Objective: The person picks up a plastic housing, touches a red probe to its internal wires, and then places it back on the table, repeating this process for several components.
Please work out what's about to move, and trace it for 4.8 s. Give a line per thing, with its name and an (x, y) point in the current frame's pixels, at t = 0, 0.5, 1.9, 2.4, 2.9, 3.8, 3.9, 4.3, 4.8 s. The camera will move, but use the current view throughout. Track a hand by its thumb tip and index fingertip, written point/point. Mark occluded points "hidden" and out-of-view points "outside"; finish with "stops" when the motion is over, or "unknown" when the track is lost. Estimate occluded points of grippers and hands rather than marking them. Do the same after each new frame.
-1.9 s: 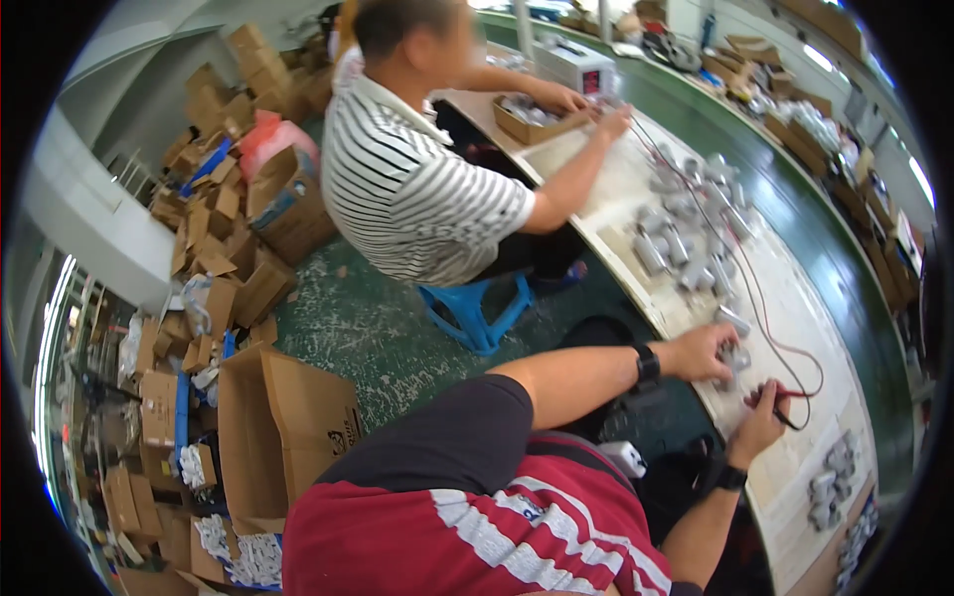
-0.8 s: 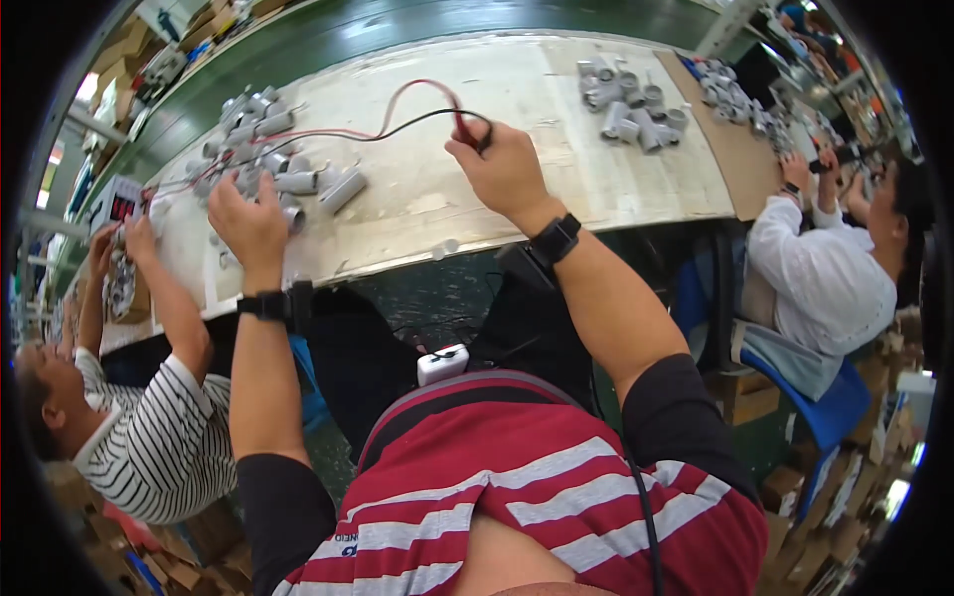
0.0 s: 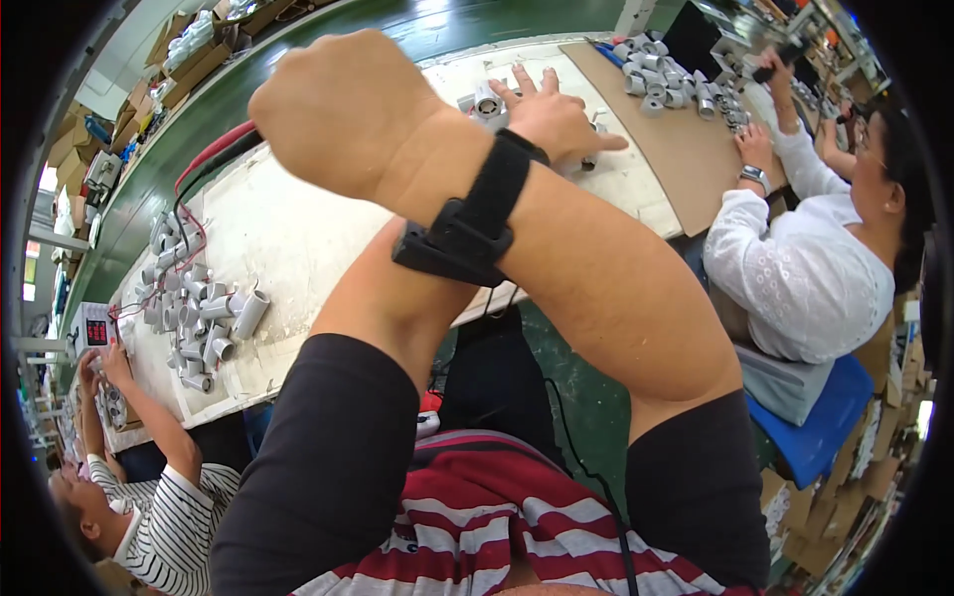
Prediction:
red and black test probes: (238, 140) (281, 120) (260, 132) (303, 290) (297, 303) stops
grey plastic housing: hidden hidden (265, 197) (261, 407) (259, 413) stops
left hand: (614, 148)/(577, 103) (515, 160)/(501, 146) (306, 194)/(297, 159) (301, 377)/(301, 346) (294, 379)/(301, 348) (292, 378)/(300, 346) stops
right hand: (289, 120)/(301, 125) (313, 108)/(319, 106) (243, 182)/(258, 160) (282, 305)/(286, 298) (281, 324)/(285, 316) stops

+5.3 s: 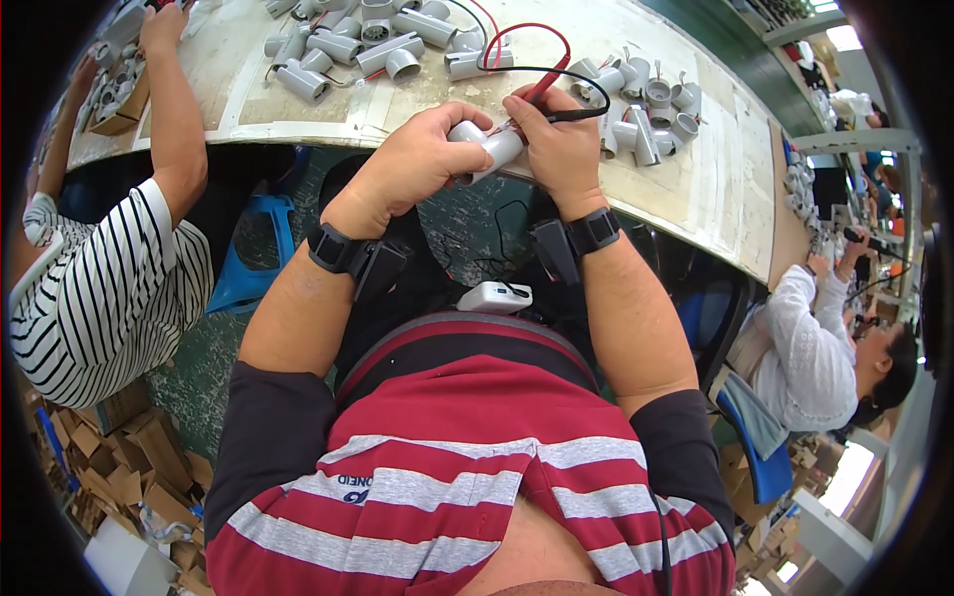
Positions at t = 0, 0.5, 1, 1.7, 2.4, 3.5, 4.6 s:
red and black test probes: (546, 98) (546, 98) (543, 101) (696, 61) (684, 68) (562, 88) (568, 89)
grey plastic housing: (487, 148) (465, 136) (462, 106) (478, 42) (455, 29) stops
grey plastic housing: hidden hidden hidden (607, 87) (609, 81) (507, 117) (504, 120)
left hand: (488, 157)/(491, 132) (457, 131)/(449, 93) (455, 118)/(462, 90) (480, 75)/(495, 46) (577, 96)/(587, 57) (495, 132)/(487, 82) (501, 139)/(495, 87)
right hand: (509, 101)/(509, 100) (508, 101)/(509, 100) (504, 103)/(506, 103) (656, 46)/(652, 43) (651, 58)/(651, 54) (530, 85)/(532, 85) (534, 86)/(536, 88)

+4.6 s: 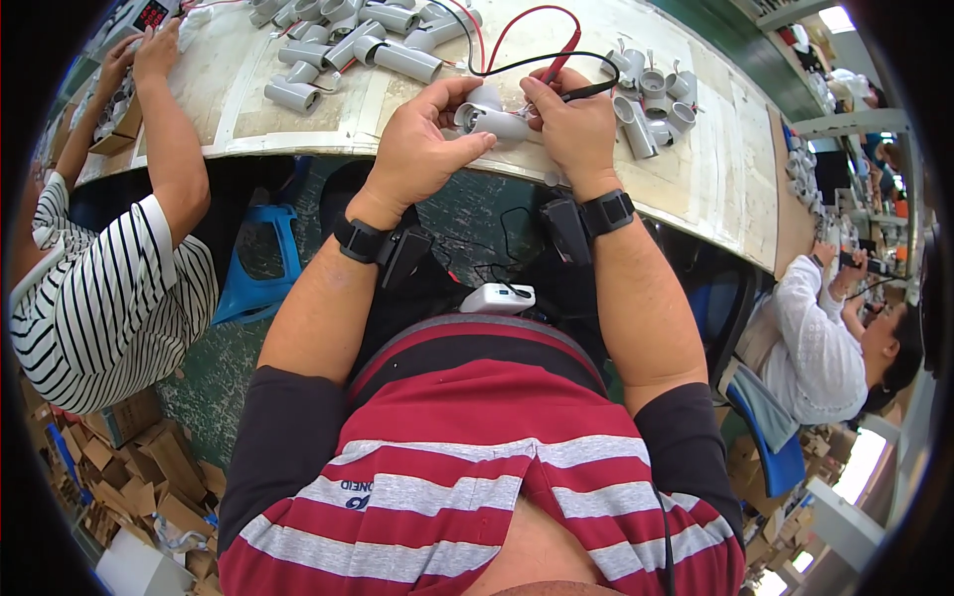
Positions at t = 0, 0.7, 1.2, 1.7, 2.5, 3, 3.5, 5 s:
red and black test probes: (559, 83) (563, 93) (563, 89) (591, 57) (686, 55) (610, 83) (599, 98) (522, 127)
grey plastic housing: (490, 118) (494, 129) (495, 127) (492, 107) (443, 30) stops
grey plastic housing: hidden hidden hidden hidden (585, 114) (539, 164) (506, 166) (431, 180)
left hand: (493, 138)/(484, 86) (491, 153)/(486, 95) (492, 151)/(485, 97) (485, 124)/(478, 76) (593, 150)/(589, 102) (525, 190)/(553, 140) (468, 142)/(519, 156) (400, 179)/(448, 162)
right hand: (525, 83)/(527, 84) (528, 88)/(532, 92) (526, 90)/(532, 95) (548, 55)/(549, 62) (654, 37)/(651, 51) (576, 78)/(570, 80) (572, 92)/(564, 94) (485, 132)/(486, 128)

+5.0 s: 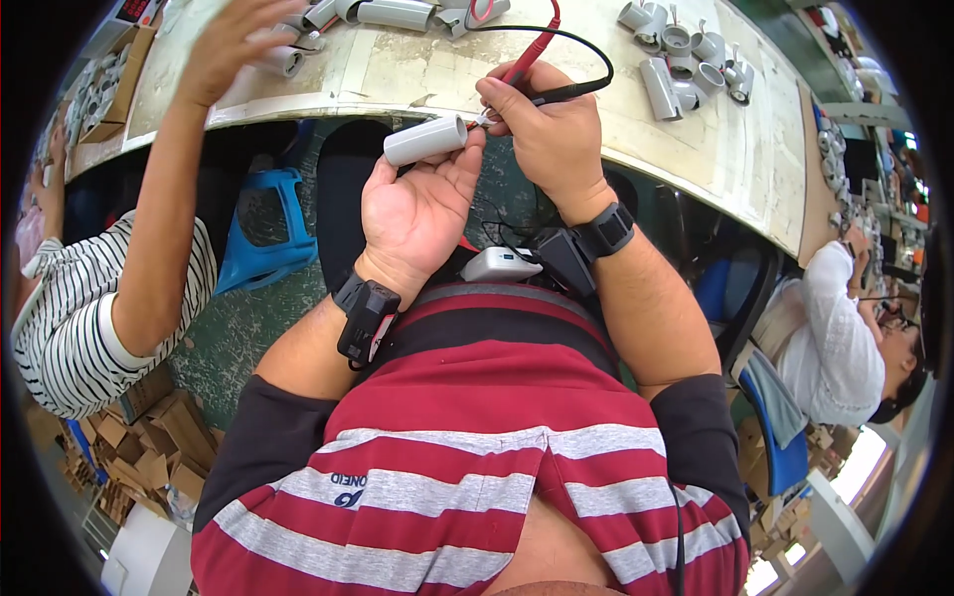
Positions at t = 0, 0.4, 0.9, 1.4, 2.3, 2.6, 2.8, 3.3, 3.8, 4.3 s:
red and black test probes: (528, 80) (520, 83) (512, 72) (517, 78) (520, 81) (521, 82) (519, 83) (521, 81) (629, 55) (628, 67)
grey plastic housing: (425, 140) (424, 140) (423, 140) (422, 140) (424, 141) (423, 139) (422, 139) (423, 139) outside outside

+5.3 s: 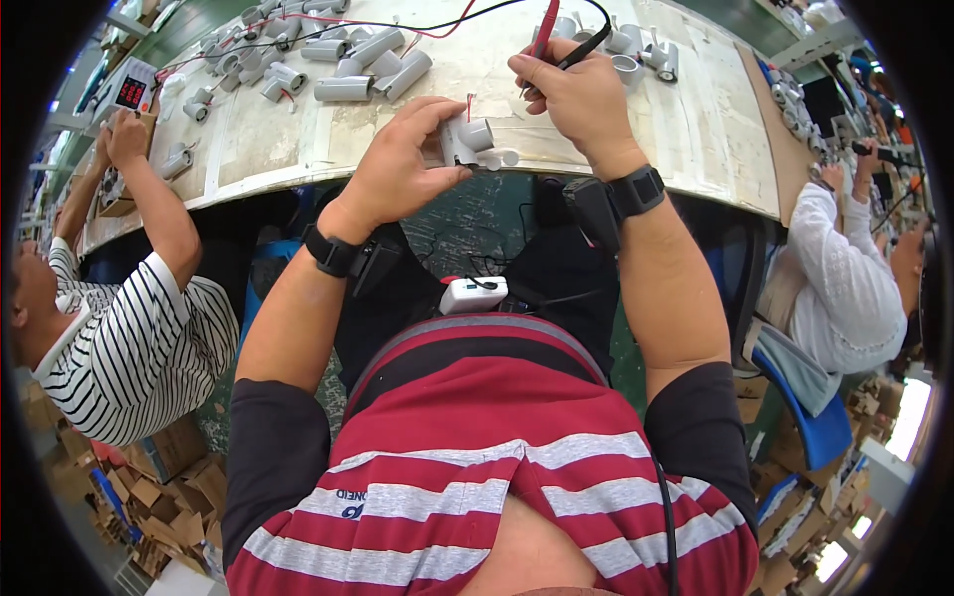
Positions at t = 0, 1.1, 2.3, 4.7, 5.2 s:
red and black test probes: (550, 51) (465, 104) (473, 112) (472, 117) (474, 121)
grey plastic housing: (464, 140) (418, 167) hidden (416, 174) (409, 176)
left hand: (466, 172)/(466, 107) (364, 169)/(427, 156) unknown
right hand: (515, 60)/(518, 66) (435, 120)/(441, 121) (436, 130)/(445, 128) stops

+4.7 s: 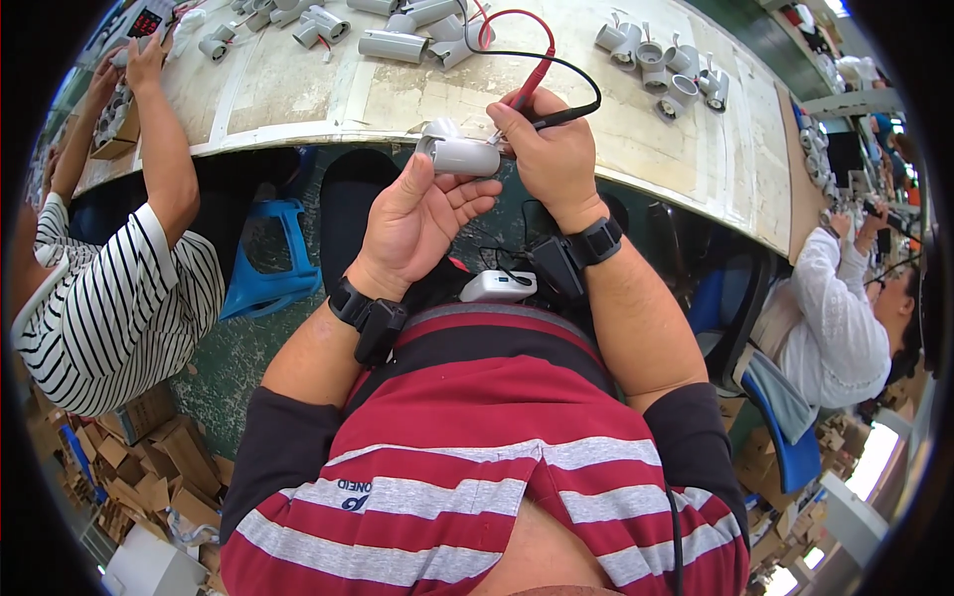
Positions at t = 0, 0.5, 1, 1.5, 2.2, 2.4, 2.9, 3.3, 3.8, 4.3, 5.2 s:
red and black test probes: (531, 104) (532, 108) (536, 104) (584, 76) outside (721, 29) (651, 33) (566, 64) (561, 69) (553, 73) (553, 73)
grey plastic housing: (461, 152) (453, 153) (449, 151) (306, 63) (270, 79) (270, 79) (270, 79) (270, 79) (270, 79) (270, 79) hidden
grey plastic housing: (617, 39) (617, 39) (617, 39) (617, 39) (617, 29) (614, 28) (542, 112) (518, 148) stops
left hand: (411, 150)/(468, 144) (402, 145)/(462, 144) (395, 141)/(458, 141) (336, 72)/(290, 42) (606, 59)/(620, 33) (615, 54)/(632, 38) (526, 131)/(559, 110) (504, 169)/(539, 149) (508, 165)/(538, 147) (509, 167)/(542, 146) (527, 184)/(544, 139)
right hand: (493, 108)/(500, 108) (494, 112)/(501, 110) (500, 107)/(502, 108) (550, 66)/(543, 72) outside (687, 16)/(689, 18) (619, 26)/(621, 42) (532, 68)/(532, 73) (530, 80)/(531, 85) (524, 86)/(529, 84) (524, 86)/(529, 86)

